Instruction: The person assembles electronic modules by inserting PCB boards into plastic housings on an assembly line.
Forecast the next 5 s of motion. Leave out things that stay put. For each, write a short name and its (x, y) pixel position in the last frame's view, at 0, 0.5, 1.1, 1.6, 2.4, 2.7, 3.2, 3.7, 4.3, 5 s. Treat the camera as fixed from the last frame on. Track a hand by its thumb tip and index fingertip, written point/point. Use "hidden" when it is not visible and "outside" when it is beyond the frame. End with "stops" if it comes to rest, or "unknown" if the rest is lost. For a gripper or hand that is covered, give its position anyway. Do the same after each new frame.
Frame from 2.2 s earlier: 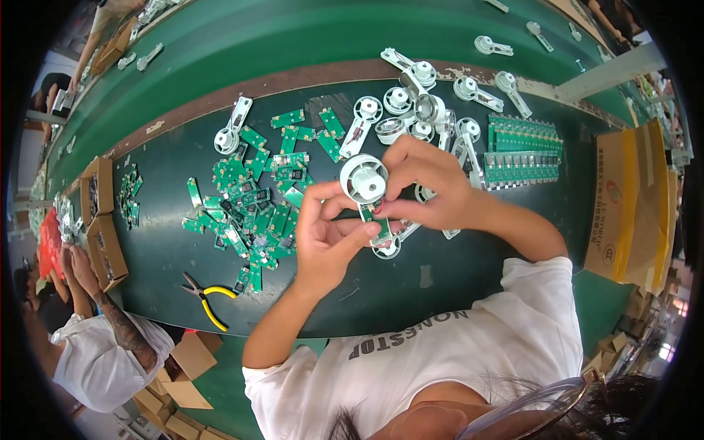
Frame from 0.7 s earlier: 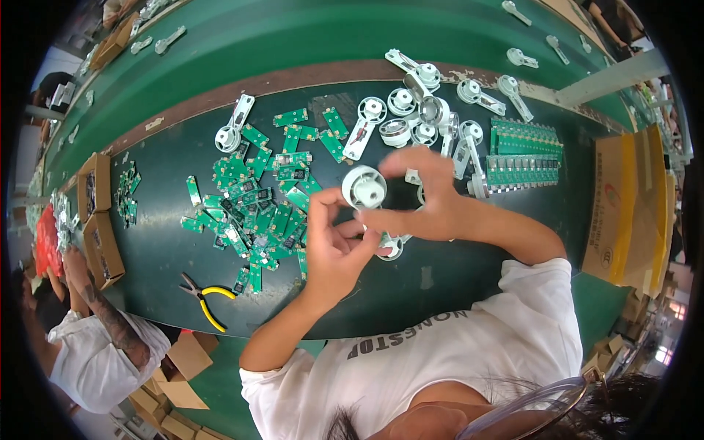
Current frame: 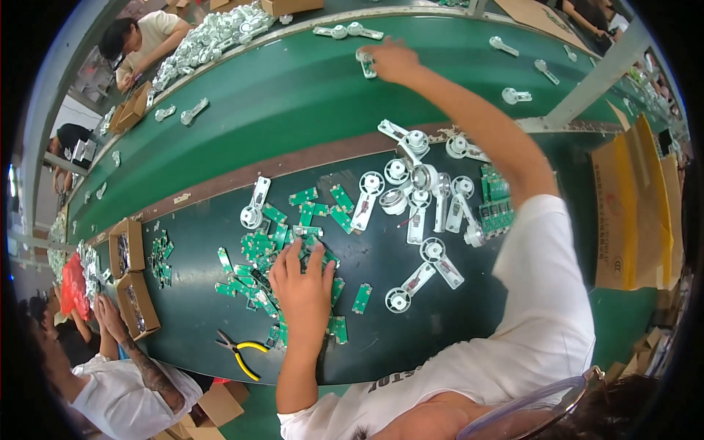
white plastic fan housing with circuit board: (366, 63) (485, 86) stops
white plastic fan housing: (516, 96) (512, 93) (375, 236) (381, 241) (379, 238) (385, 228) (382, 227) (381, 226) (379, 225) (376, 223)
small green circuit board: hidden hidden (333, 259) (357, 264) (356, 259) (355, 257) (352, 257) (355, 258) (361, 252) (361, 251)
left hand: (327, 269)/(318, 250) (313, 265)/(319, 249) (328, 271)/(329, 257) (368, 275)/(360, 269) (354, 269)/(347, 266) (347, 264)/(353, 260) (347, 264)/(336, 253) (355, 268)/(345, 259) (363, 269)/(354, 261) (363, 267)/(355, 266)
right hand: (382, 64)/(365, 51) (514, 95)/(507, 79) (373, 243)/(366, 215) (373, 257)/(364, 213) (369, 272)/(343, 261) (376, 262)/(371, 257) (373, 264)/(376, 264) stops

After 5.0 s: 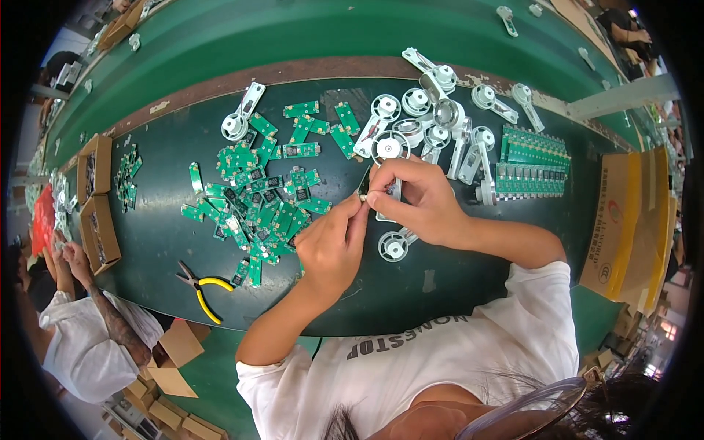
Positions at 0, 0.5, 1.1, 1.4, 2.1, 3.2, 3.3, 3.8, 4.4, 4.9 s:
white plastic fan housing: (391, 155) (385, 158) (376, 211) (375, 193) (373, 178) stops
small green circuit board: (364, 185) (366, 187) (358, 199) (341, 199) (366, 220) (371, 215) stops
left hand: (362, 205)/(355, 202) (361, 206)/(357, 199) (358, 205)/(346, 207) (342, 198)/(336, 200) (361, 207)/(360, 214) (366, 203)/(366, 207) (365, 203)/(364, 207) stops
right hand: (373, 201)/(378, 201) (370, 202)/(376, 204) (384, 194)/(356, 188) (376, 197)/(359, 158) (381, 195)/(365, 179) (396, 196)/(386, 190) (396, 200)/(384, 192) (397, 203)/(390, 198) (394, 203)/(392, 195) (390, 204)/(391, 196)

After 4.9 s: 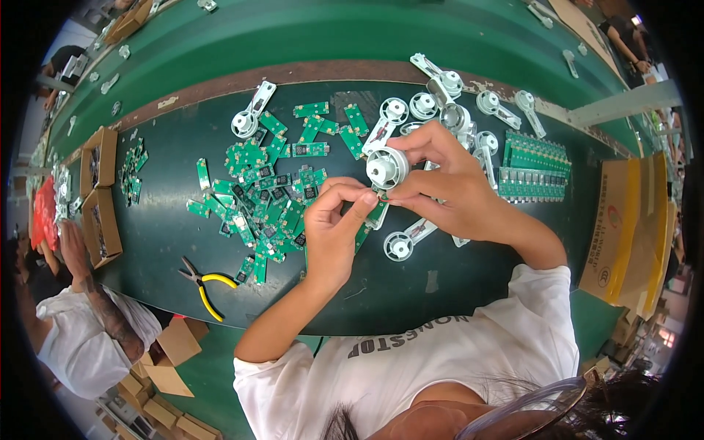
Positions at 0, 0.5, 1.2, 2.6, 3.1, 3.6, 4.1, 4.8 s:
white plastic fan housing: (386, 176) (376, 174) (362, 184) (352, 177) (370, 173) (379, 167) (398, 164) (383, 174)
small green circuit board: (376, 211) (374, 209) (384, 215) (372, 201) (384, 208) (398, 207) (393, 213) (384, 216)
left hand: (370, 197)/(370, 202) (365, 195)/(371, 198) (385, 207)/(369, 172) (383, 209)/(373, 171) (371, 206)/(377, 172) (360, 196)/(367, 169) (374, 214)/(383, 174) (382, 215)/(381, 192)
right hand: (397, 203)/(398, 194) (396, 201)/(398, 193) (407, 201)/(400, 191) (382, 204)/(390, 188) (391, 202)/(396, 187) (399, 193)/(388, 180) (391, 201)/(390, 188) (402, 202)/(403, 185)

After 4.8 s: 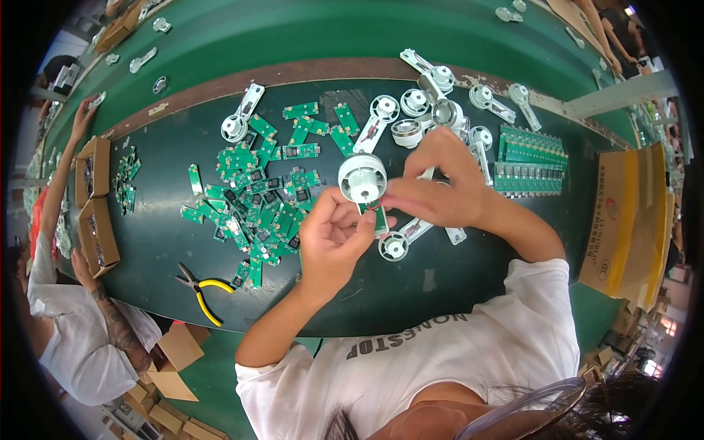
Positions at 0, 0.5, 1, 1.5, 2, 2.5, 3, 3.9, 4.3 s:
white plastic fan housing: (364, 187) (365, 188) (346, 178) outside outside stops
shiny metal ring: (160, 85) (160, 85) (160, 85) (160, 85) (196, 123) (305, 224) (557, 50) hidden hidden
left hand: (375, 216)/(374, 193) (381, 218)/(370, 206) (379, 214)/(354, 188) (395, 259)/(392, 227) (210, 76)/(195, 62) (410, 182)/(428, 159) (242, 244)/(228, 228) (236, 252)/(225, 242) (240, 254)/(237, 244)
right hand: (395, 202)/(395, 186) (389, 210)/(390, 202) (382, 194)/(376, 189) outside (421, 235)/(414, 228) (425, 109)/(386, 99) (539, 35)/(531, 26) (178, 145)/(132, 95) (339, 179)/(306, 150)

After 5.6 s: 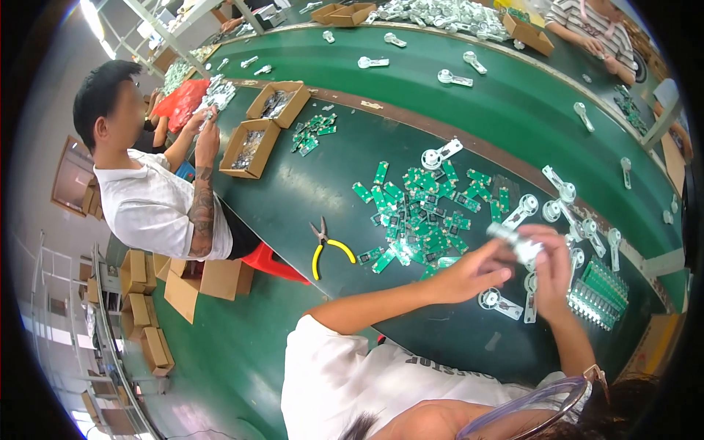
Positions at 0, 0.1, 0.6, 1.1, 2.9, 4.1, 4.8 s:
white plastic fan housing: (519, 244) (504, 253) (524, 253) (521, 249) (517, 249) (525, 247) (517, 246)
left hand: (504, 276)/(511, 242) (502, 273)/(511, 261) (504, 281)/(506, 267) (489, 273)/(492, 258) (463, 246)/(471, 233) (479, 247)/(483, 236) (484, 264)/(484, 258)
right hand: (541, 251)/(535, 238) (528, 259)/(520, 247) (550, 236)/(539, 241) (515, 255)/(532, 220) (502, 276)/(502, 273) (501, 267)/(503, 266) (495, 264)/(497, 268)

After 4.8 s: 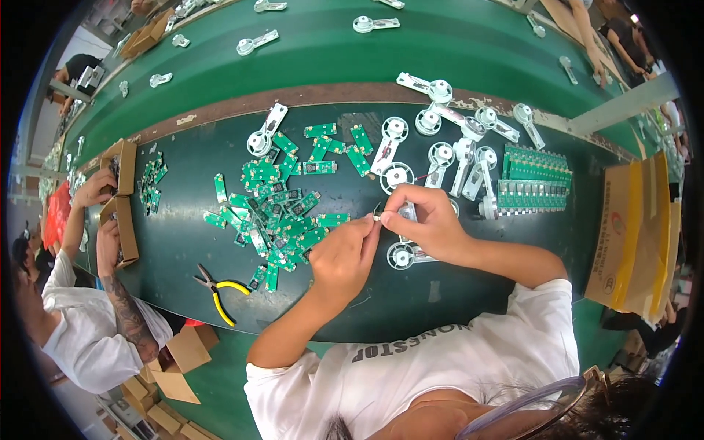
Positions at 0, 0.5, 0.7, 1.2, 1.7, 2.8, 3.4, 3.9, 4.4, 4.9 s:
white plastic fan housing: (400, 187) (397, 190) (395, 190) (396, 190) (392, 184) (390, 211) (386, 210) stops
small green circuit board: (372, 217) (374, 213) (375, 214) (382, 225) (389, 237) (390, 242) (383, 240) (384, 241) (386, 244) (386, 237)
left hand: (373, 225)/(367, 222) (373, 229)/(367, 223) (372, 229)/(368, 224) (375, 225)/(371, 217) (384, 222)/(381, 227) (384, 236)/(381, 238) (378, 233)/(374, 229) (381, 231)/(379, 228) (384, 237)/(380, 236) (387, 237)/(381, 217)
right hand: (383, 222)/(389, 224) (382, 221)/(383, 223) (382, 225)/(382, 227) (385, 220)/(384, 220) (401, 198)/(391, 172) (409, 224)/(406, 223) (403, 227)/(399, 224) (404, 223)/(402, 220) (404, 230)/(397, 223) (400, 229)/(400, 225)

